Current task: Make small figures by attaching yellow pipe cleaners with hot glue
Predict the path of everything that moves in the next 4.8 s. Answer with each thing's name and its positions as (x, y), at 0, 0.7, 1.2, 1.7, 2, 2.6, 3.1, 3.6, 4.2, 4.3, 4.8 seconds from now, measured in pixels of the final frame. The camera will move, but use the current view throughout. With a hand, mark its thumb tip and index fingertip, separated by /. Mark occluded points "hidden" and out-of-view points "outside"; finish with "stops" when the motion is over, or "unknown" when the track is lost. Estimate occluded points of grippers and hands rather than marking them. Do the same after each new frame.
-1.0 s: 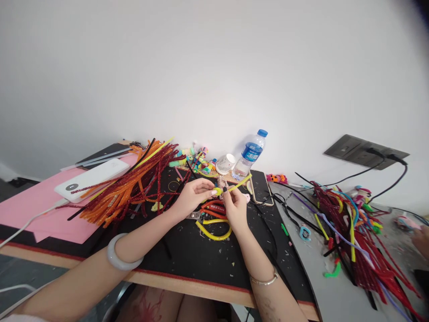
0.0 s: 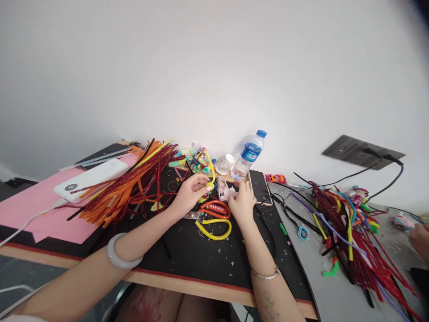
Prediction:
yellow pipe cleaner with coiled end: (212, 179) (208, 175) (205, 174) (206, 174) (205, 173) (202, 172) (205, 173) (205, 173) (202, 172) (201, 172) (208, 177)
pink hot glue gun: (228, 191) (238, 182) (237, 183) (237, 183) (238, 183) (233, 185) (237, 183) (237, 183) (233, 185) (231, 186) (227, 190)
left hand: (212, 188)/(209, 182) (208, 183)/(205, 180) (206, 181)/(203, 178) (206, 182)/(203, 177) (205, 180)/(202, 176) (203, 179)/(199, 175) (206, 181)/(202, 177) (205, 180)/(202, 177) (204, 179)/(200, 175) (203, 179)/(199, 175) (209, 184)/(205, 179)
right hand: (235, 196)/(233, 184) (234, 187)/(235, 179) (228, 189)/(226, 194) (228, 189)/(225, 194) (229, 189)/(226, 195) (225, 192)/(225, 199) (229, 189)/(226, 194) (228, 189)/(226, 194) (225, 193)/(226, 198) (225, 193)/(227, 199) (234, 198)/(230, 183)

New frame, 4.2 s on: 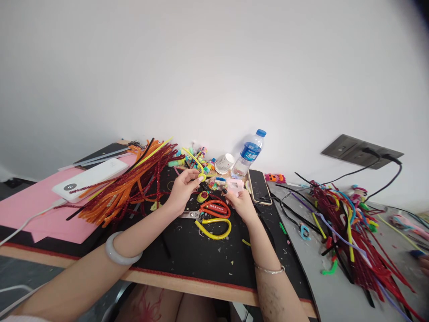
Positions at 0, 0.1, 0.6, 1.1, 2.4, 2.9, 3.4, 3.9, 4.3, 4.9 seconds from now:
yellow pipe cleaner with coiled end: (202, 172) (201, 172) (208, 176) (219, 193) (213, 186) (212, 185) (211, 185) (212, 187) stops
pink hot glue gun: (233, 184) (231, 185) (226, 190) (235, 193) stops
left hand: (203, 178)/(200, 174) (203, 178)/(199, 174) (209, 184)/(205, 179) (216, 197)/(216, 194) (210, 186)/(209, 183) (208, 184)/(208, 180) (210, 185)/(210, 181) (212, 187)/(211, 185) stops
right hand: (225, 192)/(226, 197) (224, 193)/(227, 199) (234, 198)/(230, 183) (224, 191)/(223, 190) (222, 193)/(223, 200) (217, 198)/(218, 203) (213, 198)/(210, 204) (211, 198)/(206, 203) stops

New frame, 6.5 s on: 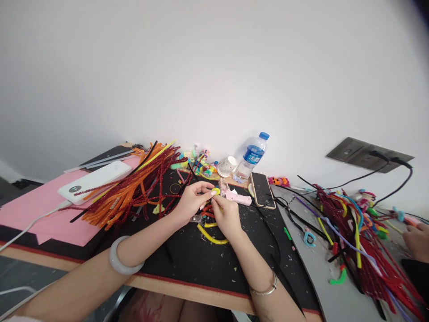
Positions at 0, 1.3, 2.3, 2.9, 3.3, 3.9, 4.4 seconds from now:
left hand: (216, 193)/(214, 189) (215, 191)/(213, 187) (215, 192)/(214, 187) (215, 192)/(214, 187) (212, 189)/(211, 183) (215, 191)/(213, 185) (222, 201)/(222, 196)
right hand: (214, 201)/(210, 207) (215, 200)/(209, 202) (215, 200)/(210, 203) (215, 199)/(210, 202) (216, 199)/(212, 202) (226, 191)/(225, 202) (230, 190)/(231, 201)

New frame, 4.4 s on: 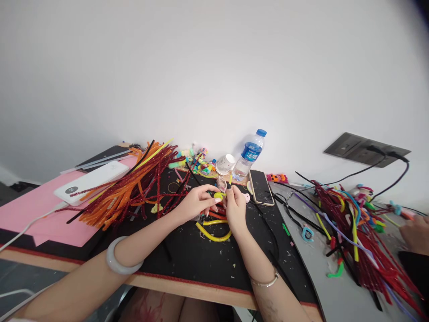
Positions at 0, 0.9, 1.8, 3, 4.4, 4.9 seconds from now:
yellow pipe cleaner with coiled end: (219, 196) (218, 194) (218, 196) (209, 181) (205, 177) (203, 175)
pink hot glue gun: (244, 197) (244, 197) (244, 197) (232, 186) (238, 186) (235, 188)
left hand: (220, 199)/(220, 193) (217, 196)/(216, 191) (217, 197)/(216, 194) (207, 183)/(207, 180) (204, 180)/(203, 177) (202, 178)/(200, 175)
right hand: (228, 188)/(229, 199) (223, 191)/(224, 199) (224, 189)/(224, 199) (236, 194)/(236, 183) (227, 192)/(226, 186) (225, 194)/(224, 185)

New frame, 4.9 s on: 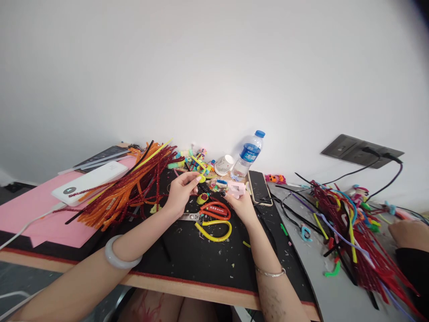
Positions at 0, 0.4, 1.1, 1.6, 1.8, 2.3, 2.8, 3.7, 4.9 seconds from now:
yellow pipe cleaner with coiled end: (202, 175) (202, 176) (211, 184) (218, 204) (218, 204) (216, 196) (213, 191) stops
pink hot glue gun: (234, 188) (231, 190) (227, 192) (239, 197) stops
left hand: (201, 178)/(200, 176) (201, 178)/(200, 175) (210, 186)/(209, 183) (218, 203)/(221, 202) (217, 202)/(221, 203) (214, 195)/(215, 193) (212, 189)/(212, 187) (208, 185)/(208, 182) (210, 187)/(209, 184)
right hand: (224, 194)/(223, 185) (222, 196)/(222, 186) (237, 201)/(232, 184) (226, 190)/(224, 191) (227, 188)/(225, 197) (230, 188)/(229, 197) (227, 190)/(225, 198) (219, 195)/(216, 203) (212, 200)/(209, 206)

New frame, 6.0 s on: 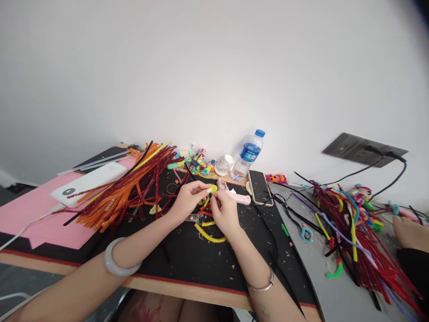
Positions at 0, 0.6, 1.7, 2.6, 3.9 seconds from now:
right hand: (214, 198)/(211, 203) (217, 196)/(215, 205) (213, 196)/(210, 200) (216, 193)/(216, 196) (218, 192)/(217, 194)

